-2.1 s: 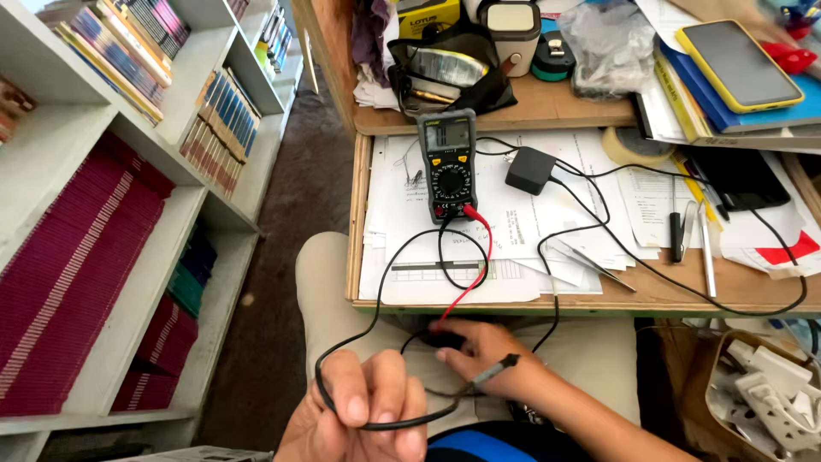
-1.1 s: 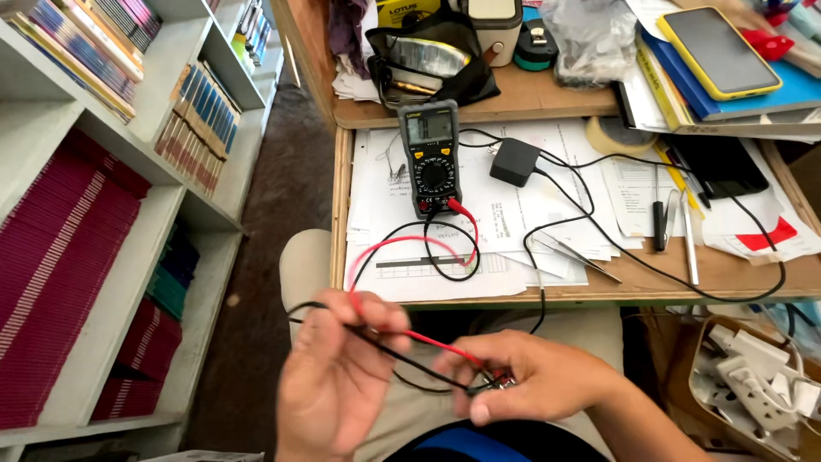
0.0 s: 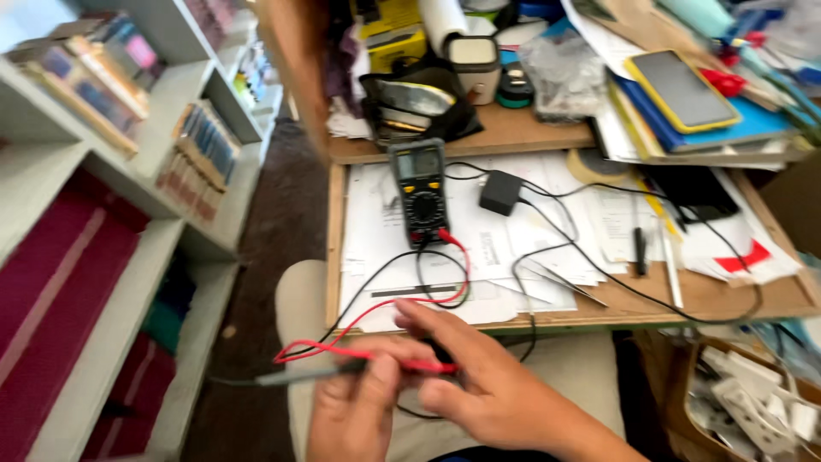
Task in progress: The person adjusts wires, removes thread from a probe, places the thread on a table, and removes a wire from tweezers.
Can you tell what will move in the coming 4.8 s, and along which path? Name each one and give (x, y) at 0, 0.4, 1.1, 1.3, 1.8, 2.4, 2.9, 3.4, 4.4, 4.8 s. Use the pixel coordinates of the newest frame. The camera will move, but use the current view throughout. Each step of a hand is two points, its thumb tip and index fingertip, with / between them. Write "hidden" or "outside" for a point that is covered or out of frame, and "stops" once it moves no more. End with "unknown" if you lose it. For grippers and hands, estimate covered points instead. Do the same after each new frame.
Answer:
black multimeter probe with lead: (327, 371) (208, 355) (256, 395) (241, 402) (322, 432) (374, 379) (382, 416) (363, 417) (386, 397) (413, 397)
red multimeter probe with lead: (430, 367) (453, 359) (499, 402) (495, 398) (477, 382) (449, 314) hidden hidden (519, 395) (518, 381)
small tangle of thin grey thread: (390, 203) (390, 203) (390, 203) (390, 203) (390, 203) (390, 203) hidden hidden (490, 400) (479, 399)
left hand: (386, 360)/(419, 359) (245, 325)/(271, 302) (260, 397)/(276, 458) (256, 411)/(282, 451) (350, 447)/(377, 428) (414, 388)/(421, 391) (430, 437)/(439, 420) (409, 432)/(421, 422) (430, 397)/(440, 390) (473, 423)/(472, 412)
right hand: (424, 394)/(402, 305) (442, 370)/(426, 380) (505, 423)/(502, 430) (513, 433)/(491, 435) (453, 412)/(438, 403) (423, 329)/(409, 318) (357, 210)/(349, 206) (352, 218)/(339, 220) (481, 366)/(472, 366) (476, 361)/(477, 366)

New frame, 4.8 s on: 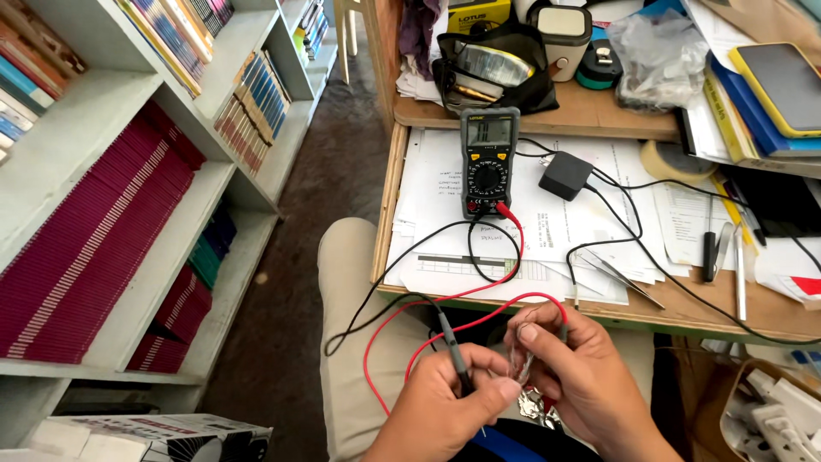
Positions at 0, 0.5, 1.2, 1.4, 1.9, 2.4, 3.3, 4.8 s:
black multimeter probe with lead: (454, 353) (449, 351) (457, 355) (408, 335) (416, 332) stops
red multimeter probe with lead: (561, 357) (561, 361) (559, 356) (543, 371) (532, 367) (527, 376) (533, 371) (510, 386)
small tangle of thin grey thread: (521, 366) (514, 378) (516, 386) (505, 401) (467, 380) (454, 368) (457, 379) (451, 370)
left hand: (513, 387)/(511, 377) (499, 381)/(494, 391) (499, 387)/(495, 397) (441, 322)/(454, 348) (403, 306)/(459, 297) (413, 303)/(465, 308) (418, 309)/(469, 316) (426, 313)/(469, 319)
right hand: (521, 330)/(521, 335) (533, 332)/(531, 330) (535, 343)/(533, 332) (512, 353)/(511, 356) (492, 377)/(479, 365) (481, 371)/(483, 382) (478, 365)/(471, 361) (456, 385)/(445, 367)

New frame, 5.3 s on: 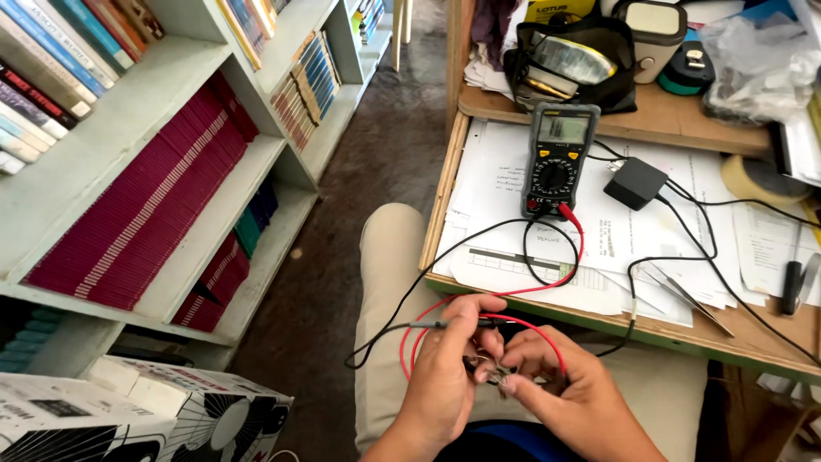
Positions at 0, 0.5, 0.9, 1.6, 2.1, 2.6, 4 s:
black multimeter probe with lead: (462, 323) (455, 326) (456, 345) (465, 334) (470, 355) (448, 329) (407, 292)
red multimeter probe with lead: (562, 382) (574, 376) (575, 370) (581, 356) (670, 371) (779, 392) (693, 362)
small tangle of thin grey thread: (496, 373) (504, 354) (514, 344) (508, 357) (494, 373) (493, 366) (458, 333)
left hand: (469, 304)/(502, 309) (470, 309)/(472, 326) (495, 335)/(498, 332) (511, 337)/(503, 339) (535, 389)/(521, 395) (493, 345)/(489, 347) (451, 303)/(448, 305)
right hand: (504, 382)/(501, 370) (522, 358)/(519, 362) (534, 343)/(532, 323) (542, 351)/(533, 338) (643, 333)/(630, 300) (759, 343)/(757, 312) (675, 331)/(681, 313)

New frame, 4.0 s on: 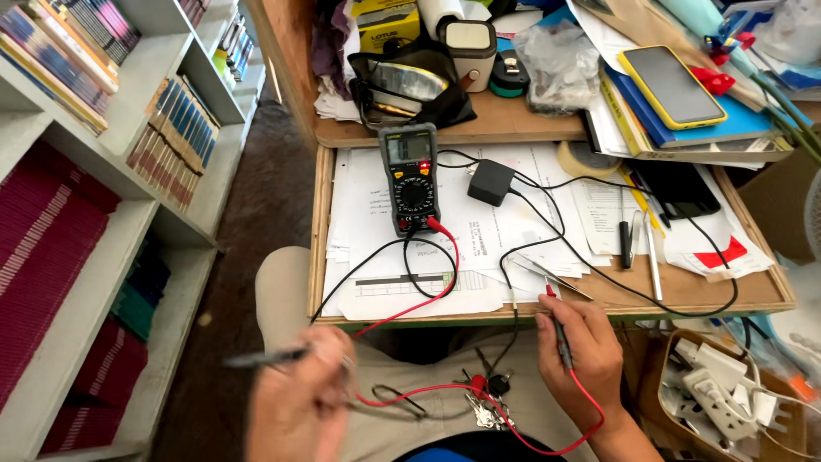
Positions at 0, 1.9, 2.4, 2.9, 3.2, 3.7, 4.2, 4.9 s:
black multimeter probe with lead: (282, 355) hidden hidden hidden (267, 354) (432, 293) (398, 298) (397, 303)
small tangle of thin grey thread: (346, 381) hidden hidden hidden hidden hidden (460, 329) (456, 333)

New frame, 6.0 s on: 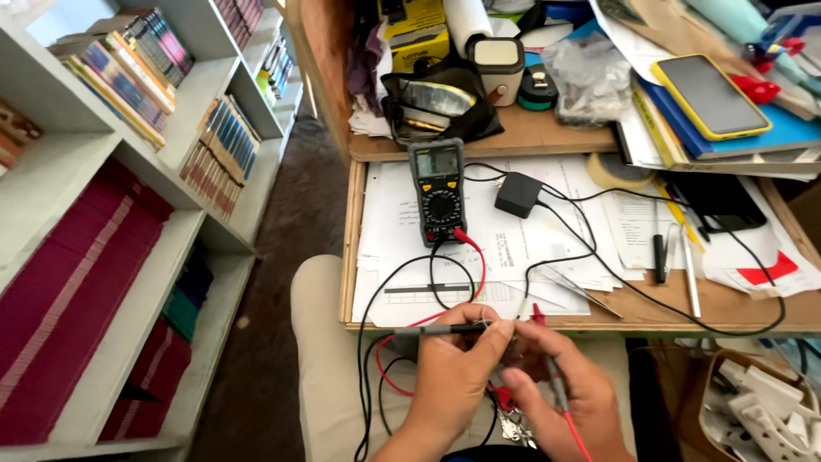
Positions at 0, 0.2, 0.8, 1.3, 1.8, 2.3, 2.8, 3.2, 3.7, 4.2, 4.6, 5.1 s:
black multimeter probe with lead: (443, 330) (455, 331) (401, 314) (408, 311) (385, 318) (332, 352) (292, 353) hidden hidden hidden hidden hidden
red multimeter probe with lead: (553, 372) (566, 369) (605, 283) (497, 323) (567, 298) (588, 249) (667, 378) hidden hidden hidden (624, 390) (624, 390)
small tangle of thin grey thread: (505, 349) (518, 346) (493, 333) (472, 321) (480, 278) (488, 238) stops
pointed metal tweezers: (584, 293) (584, 293) (584, 293) (584, 293) (584, 293) (584, 293) (584, 293) (584, 293) (584, 293) (575, 293) (589, 296) (563, 303)
left hand: (506, 325)/(498, 328) (516, 335)/(507, 334) (453, 306)/(446, 309) (459, 307)/(452, 313) (438, 318)/(435, 325) (367, 357)/(364, 359) (331, 365)/(316, 389) (354, 359)/(324, 346) (523, 313)/(508, 312) (524, 298)/(511, 277) (532, 291)/(525, 292) (516, 277)/(519, 270)
right hand: (515, 371)/(522, 328) (520, 362)/(523, 335) (569, 269)/(562, 262) (477, 321)/(465, 283) (535, 279)/(528, 270) (564, 246)/(562, 221) (626, 367)/(607, 366) (587, 417)/(591, 393) (582, 367)/(563, 347) (564, 296)/(566, 272) (594, 302)/(588, 283) (593, 312)/(578, 298)

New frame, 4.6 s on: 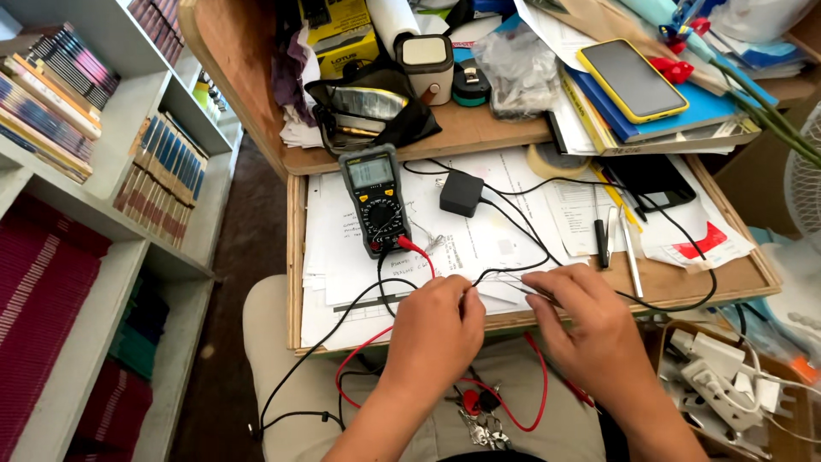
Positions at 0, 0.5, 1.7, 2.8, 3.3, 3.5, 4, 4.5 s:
pointed metal tweezers: (531, 290) (510, 300) hidden hidden hidden hidden hidden hidden
left hand: (476, 293)/(470, 294) (458, 280)/(462, 272) (455, 308)/(463, 321) (474, 316)/(482, 297) (480, 321)/(482, 315) (476, 318)/(479, 314) (465, 321)/(468, 319) (465, 328)/(474, 323)
right hand: (535, 297)/(527, 279) (536, 306)/(521, 294) (491, 281)/(489, 293) (527, 298)/(525, 285) (494, 317)/(489, 320) (492, 314)/(484, 311) (485, 313)/(482, 317) (483, 318)/(480, 322)

